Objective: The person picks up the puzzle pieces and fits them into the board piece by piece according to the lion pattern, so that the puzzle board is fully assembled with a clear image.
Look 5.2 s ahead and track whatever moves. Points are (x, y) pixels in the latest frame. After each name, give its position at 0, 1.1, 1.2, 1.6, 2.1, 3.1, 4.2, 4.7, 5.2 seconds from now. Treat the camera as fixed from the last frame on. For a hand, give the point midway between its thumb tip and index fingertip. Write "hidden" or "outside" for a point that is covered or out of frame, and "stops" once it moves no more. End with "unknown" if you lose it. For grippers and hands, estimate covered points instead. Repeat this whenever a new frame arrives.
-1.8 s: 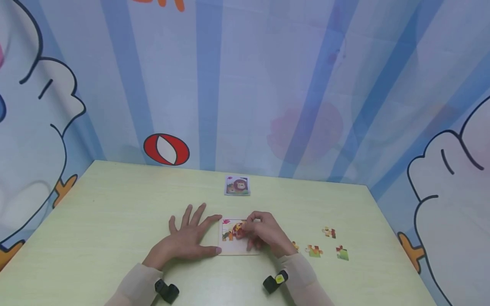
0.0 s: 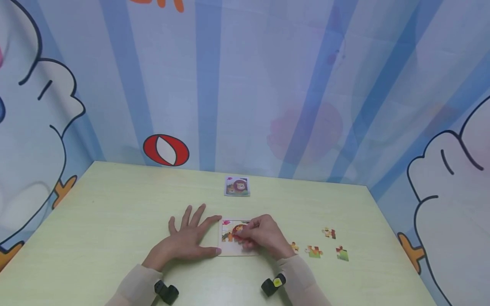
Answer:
yellow and dark red lion-face puzzle piece: (329, 233) (329, 233) (329, 233) (329, 233) (329, 232) (329, 231) (280, 225) (255, 229) (249, 234)
right hand: (240, 229) (242, 229) (242, 229) (247, 218) (289, 215) (324, 224) (279, 217) (256, 221) (248, 224)

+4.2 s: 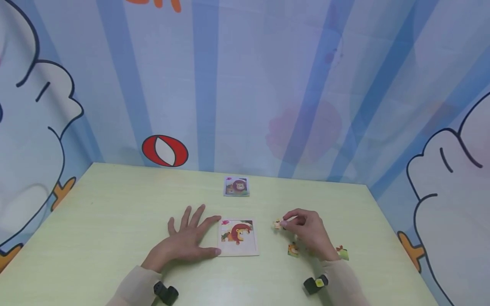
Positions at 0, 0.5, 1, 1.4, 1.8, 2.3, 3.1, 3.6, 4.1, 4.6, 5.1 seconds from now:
yellow and dark red lion-face puzzle piece: (279, 224) (255, 229) (248, 234) stops
orange lion-cub corner puzzle piece: (293, 250) (293, 250) (293, 250) (293, 250) (293, 250) (293, 250) (293, 250) (293, 250) (293, 248) (285, 244) (259, 238)
right hand: (279, 217) (256, 221) (247, 224) (247, 225) (247, 225) (249, 225) (259, 219) (284, 230) (287, 241) (281, 231) (255, 227)

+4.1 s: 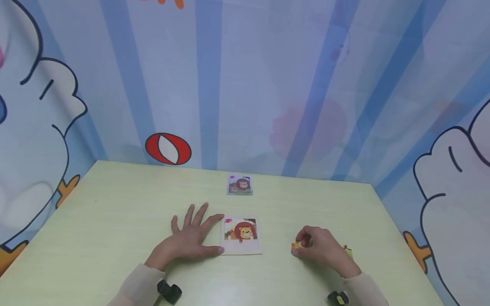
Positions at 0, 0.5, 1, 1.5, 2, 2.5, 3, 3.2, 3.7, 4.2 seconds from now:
orange lion-cub corner puzzle piece: (296, 247) (289, 243) (262, 237) (242, 241) (231, 243) stops
right hand: (290, 240) (284, 231) (258, 226) (240, 229) (232, 231) (231, 231) (231, 231) (231, 231) (232, 227) (261, 217)

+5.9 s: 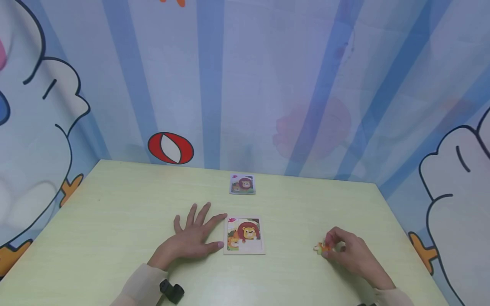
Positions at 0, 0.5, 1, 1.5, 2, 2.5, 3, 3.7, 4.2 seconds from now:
orange and green lion-body puzzle piece: (322, 248) (306, 236) (283, 233) (265, 235) (251, 241) (244, 244) stops
right hand: (317, 241) (304, 227) (283, 225) (264, 225) (252, 230) (246, 234) stops

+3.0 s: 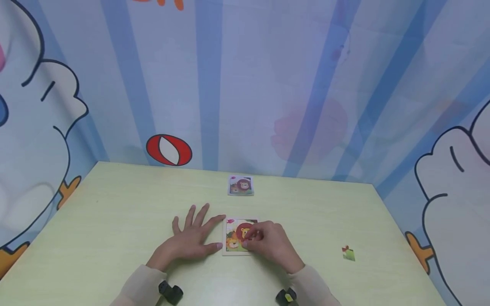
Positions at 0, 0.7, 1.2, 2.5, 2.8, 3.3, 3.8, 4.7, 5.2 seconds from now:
right hand: (244, 236) (245, 236) (247, 236) (261, 232) (275, 231) (301, 232) (329, 232) (337, 241) (333, 235)

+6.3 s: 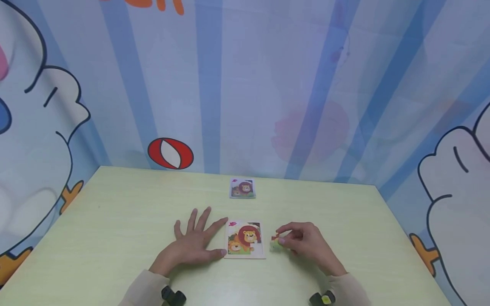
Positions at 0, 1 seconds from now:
green grass corner puzzle piece: (276, 242) (257, 247)
right hand: (274, 230) (254, 236)

